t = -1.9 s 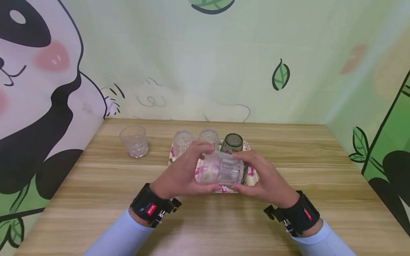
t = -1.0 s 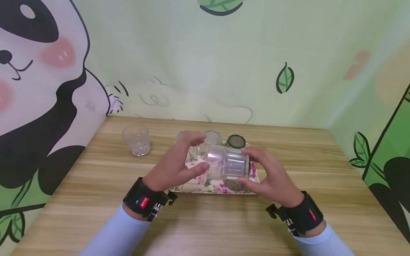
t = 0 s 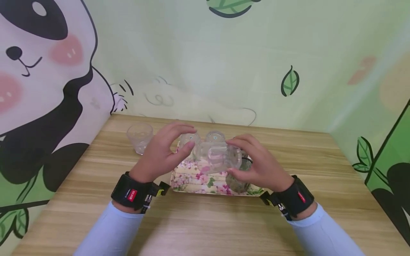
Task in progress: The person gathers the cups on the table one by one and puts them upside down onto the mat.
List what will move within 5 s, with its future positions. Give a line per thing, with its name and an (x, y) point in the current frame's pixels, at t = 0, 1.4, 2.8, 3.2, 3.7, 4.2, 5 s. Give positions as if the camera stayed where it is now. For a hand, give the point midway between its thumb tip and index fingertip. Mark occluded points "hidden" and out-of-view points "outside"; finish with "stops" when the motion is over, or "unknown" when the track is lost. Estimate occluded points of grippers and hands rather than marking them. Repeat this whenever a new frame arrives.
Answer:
clear glass cup: (220, 157) (216, 165) (215, 168) stops
left hand: (194, 138) (199, 141) (201, 144) (203, 144) (207, 147) (209, 148) (210, 150)
right hand: (224, 155) (212, 155) (209, 158) (212, 155) (221, 153) (230, 151) (236, 151)

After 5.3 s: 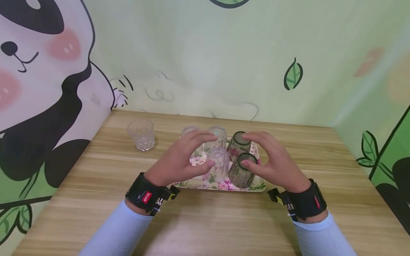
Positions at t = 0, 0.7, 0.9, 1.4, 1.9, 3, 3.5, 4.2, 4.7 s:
clear glass cup: (142, 134) (142, 134) (142, 134) (142, 134) (142, 134) (142, 134) (142, 134) (142, 134) (150, 136)
left hand: (213, 149) (214, 151) (210, 147) (196, 136) (186, 129) (167, 125) (161, 125) (157, 123) (155, 124)

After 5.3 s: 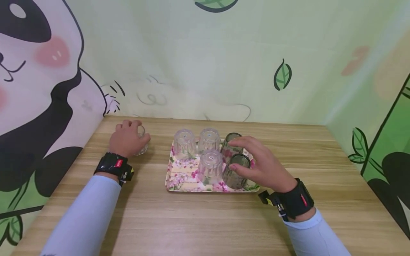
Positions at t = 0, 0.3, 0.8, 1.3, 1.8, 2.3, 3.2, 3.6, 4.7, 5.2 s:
clear glass cup: (139, 139) (138, 139) (138, 136) (145, 130) (164, 130) (181, 136) (197, 150) (203, 158) (210, 165) (207, 163)
left hand: (147, 129) (145, 130) (143, 128) (148, 123) (159, 121) (173, 127) (189, 140) (194, 146) (201, 153) (201, 150)
right hand: (226, 154) (226, 154) (226, 154) (226, 154) (227, 153) (227, 153) (226, 154) (224, 155) (217, 163) (218, 161)

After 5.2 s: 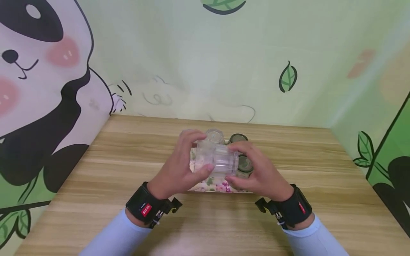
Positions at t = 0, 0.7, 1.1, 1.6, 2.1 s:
clear glass cup: (217, 160) (214, 161) (206, 160) (196, 162) hidden
left hand: (207, 149) (191, 137) (187, 135) (184, 133) unknown
right hand: (223, 160) (219, 158) (208, 157) (193, 154) unknown

